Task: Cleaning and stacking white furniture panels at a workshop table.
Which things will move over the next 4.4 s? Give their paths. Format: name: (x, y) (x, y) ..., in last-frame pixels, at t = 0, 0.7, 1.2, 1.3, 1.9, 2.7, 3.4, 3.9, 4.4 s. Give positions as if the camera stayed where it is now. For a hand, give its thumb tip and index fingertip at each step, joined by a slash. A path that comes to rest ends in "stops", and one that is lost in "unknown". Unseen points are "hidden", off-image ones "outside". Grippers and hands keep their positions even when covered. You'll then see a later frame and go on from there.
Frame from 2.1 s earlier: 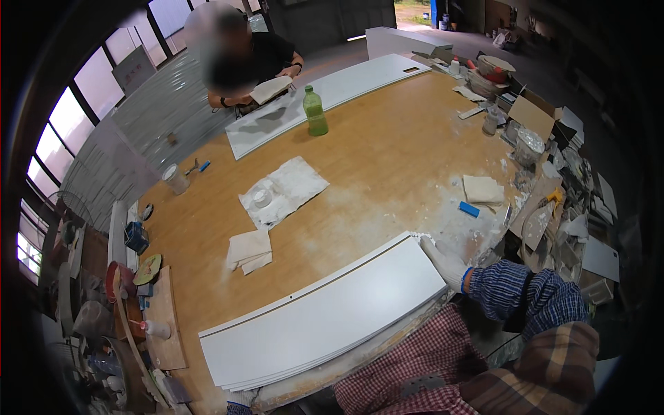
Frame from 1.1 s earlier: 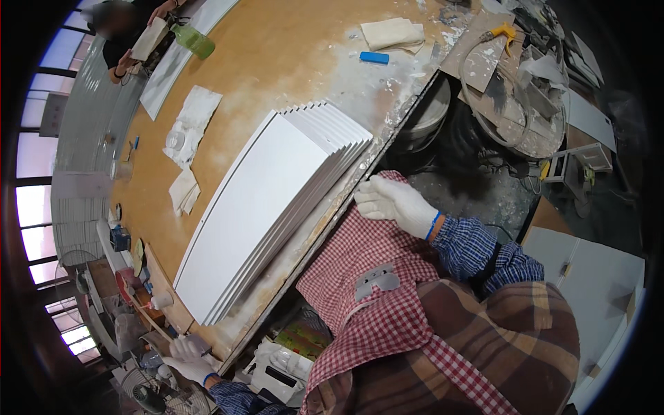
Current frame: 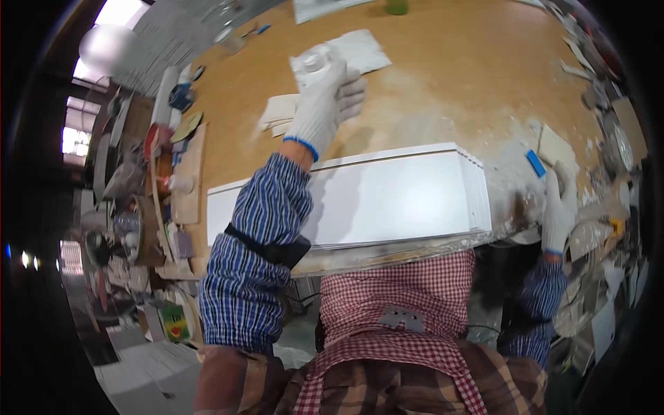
left hand: (337, 67)/(354, 83) (296, 34)/(334, 35) (394, 100)/(376, 93) (398, 111)/(384, 100) (482, 182)/(479, 152) (541, 251)/(533, 251) (501, 262)/(505, 261) (464, 254)/(481, 242) (440, 280)/(449, 267)
right hand: (543, 176)/(549, 166) (317, 253)/(319, 242) (307, 266)/(315, 261) (304, 269)/(312, 263) outside outside outside/(426, 10) outside (473, 90)/(450, 89)

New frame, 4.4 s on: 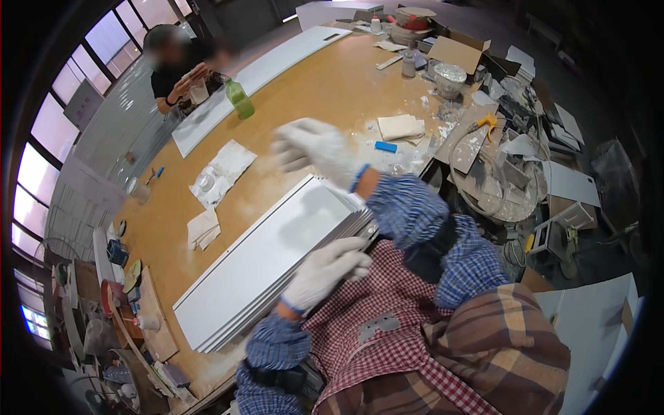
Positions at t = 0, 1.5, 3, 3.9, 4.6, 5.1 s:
small blue scraper: (386, 146) (187, 151) hidden (196, 174) (201, 161) (195, 176)
left hand: (355, 254)/(362, 247) (310, 194)/(310, 195) (320, 204)/(322, 210) (318, 205)/(321, 209) (317, 201)/(314, 201) (321, 201)/(321, 206)
right hand: (287, 128)/(280, 137) (192, 134)/(198, 139) unknown

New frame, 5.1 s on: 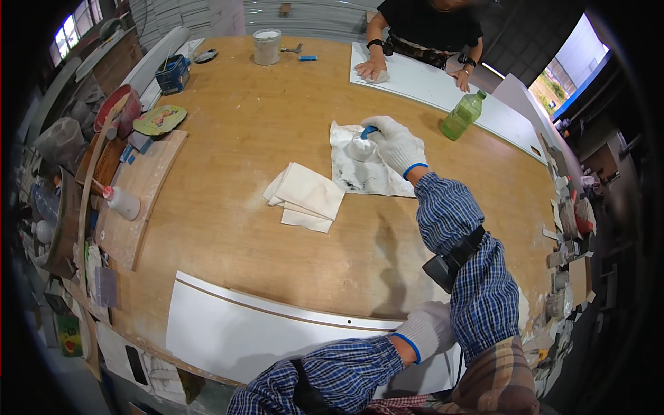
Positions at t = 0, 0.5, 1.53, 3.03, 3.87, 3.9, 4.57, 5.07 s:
small blue scraper: (369, 131) (366, 138) (378, 133) (516, 238) (499, 331) (497, 337) (486, 350) (477, 359)
left hand: (453, 328)/(446, 328) (452, 330)/(445, 332) (450, 331)/(445, 329) (457, 326)/(440, 320) (440, 311)/(428, 302) (440, 310)/(428, 300) (437, 305)/(425, 295) (440, 305)/(426, 295)
right hand: (373, 138)/(369, 124) (369, 140)/(364, 134) (382, 129)/(383, 118) (531, 239)/(522, 224) (502, 334)/(504, 316) (498, 340)/(501, 322) unknown

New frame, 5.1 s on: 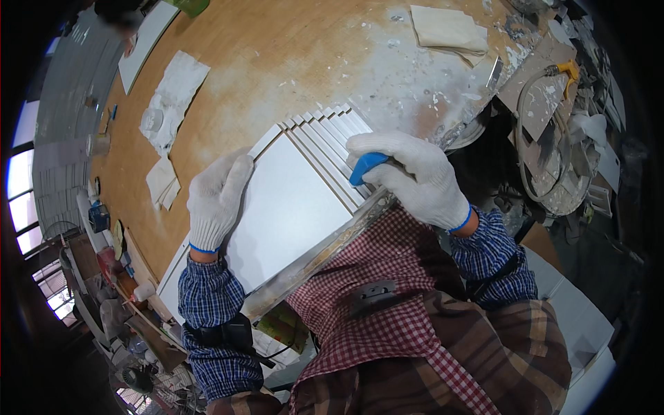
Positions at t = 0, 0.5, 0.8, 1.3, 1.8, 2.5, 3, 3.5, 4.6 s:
small blue scraper: (367, 167) (369, 165) (379, 172) (371, 184) (427, 92) (350, 89) (350, 88) (340, 91) (327, 84)
left hand: (243, 161)/(245, 157) (242, 161)/(245, 156) (242, 162)/(244, 156) (240, 161)/(242, 155) (233, 167)/(239, 162) (233, 176)/(240, 174) (235, 177)/(239, 176) (234, 176)/(240, 172) (236, 176)/(242, 171)
right hand: (372, 174)/(357, 145) (373, 174)/(358, 145) (385, 178)/(366, 149) (381, 186)/(360, 157) (434, 96)/(425, 70) (353, 90)/(342, 75) (355, 90)/(343, 77) (347, 93)/(332, 79) (333, 88)/(317, 71)

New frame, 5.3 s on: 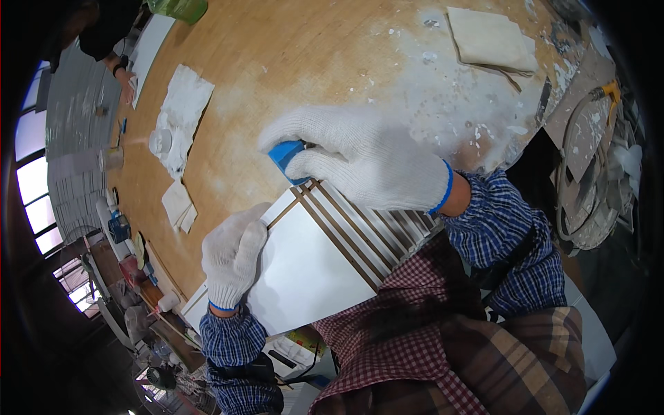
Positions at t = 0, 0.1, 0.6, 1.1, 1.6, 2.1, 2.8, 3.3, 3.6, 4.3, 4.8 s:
small blue scraper: (289, 160) (294, 148) (323, 156) (330, 151) (463, 195) (452, 212) (448, 226) (446, 228) (444, 229) (474, 214) (404, 257)
left hand: (256, 225)/(262, 214) (256, 224)/(263, 213) (251, 219)/(258, 208) (254, 220)/(259, 209) (241, 216)/(246, 203) (234, 213)/(241, 202) (234, 213)/(239, 199) (234, 213)/(240, 199) (236, 214)/(241, 200) (236, 215)/(242, 202) (242, 214)/(246, 201)
right hand: (303, 161)/(275, 140) (313, 154)/(281, 132) (331, 168)/(316, 140) (335, 166)/(321, 141) (467, 200)/(461, 171) (456, 219)/(450, 191) (448, 233)/(447, 208) (445, 234)/(442, 211) (441, 237)/(440, 214) (474, 223)/(479, 193) (406, 258)/(400, 239)

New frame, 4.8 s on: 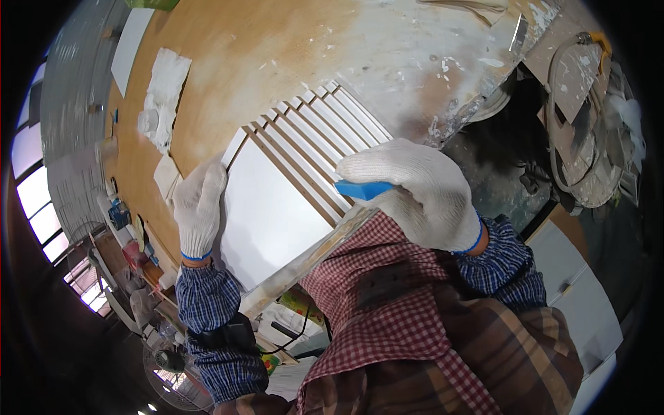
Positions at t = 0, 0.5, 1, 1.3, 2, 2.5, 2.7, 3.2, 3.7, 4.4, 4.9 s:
small blue scraper: (363, 189) (382, 181) (387, 189) (475, 116) (450, 133) (464, 84) (458, 83) (462, 83) (461, 81) (425, 47) (212, 49)
left hand: (214, 168)/(221, 158) (213, 167)/(222, 156) (212, 167)/(218, 158) (206, 172)/(214, 161) (204, 176)/(213, 165) outside outside outside outside (203, 205)/(178, 181) (223, 179)/(226, 166)
right hand: (367, 192)/(355, 167) (382, 192)/(370, 164) (397, 188)/(384, 155) (483, 120)/(481, 90) (456, 139)/(447, 113) (475, 84)/(470, 65) (473, 82)/(468, 64) (475, 80)/(471, 64) (475, 76)/(470, 57) (436, 40)/(426, 22) (213, 37)/(223, 36)

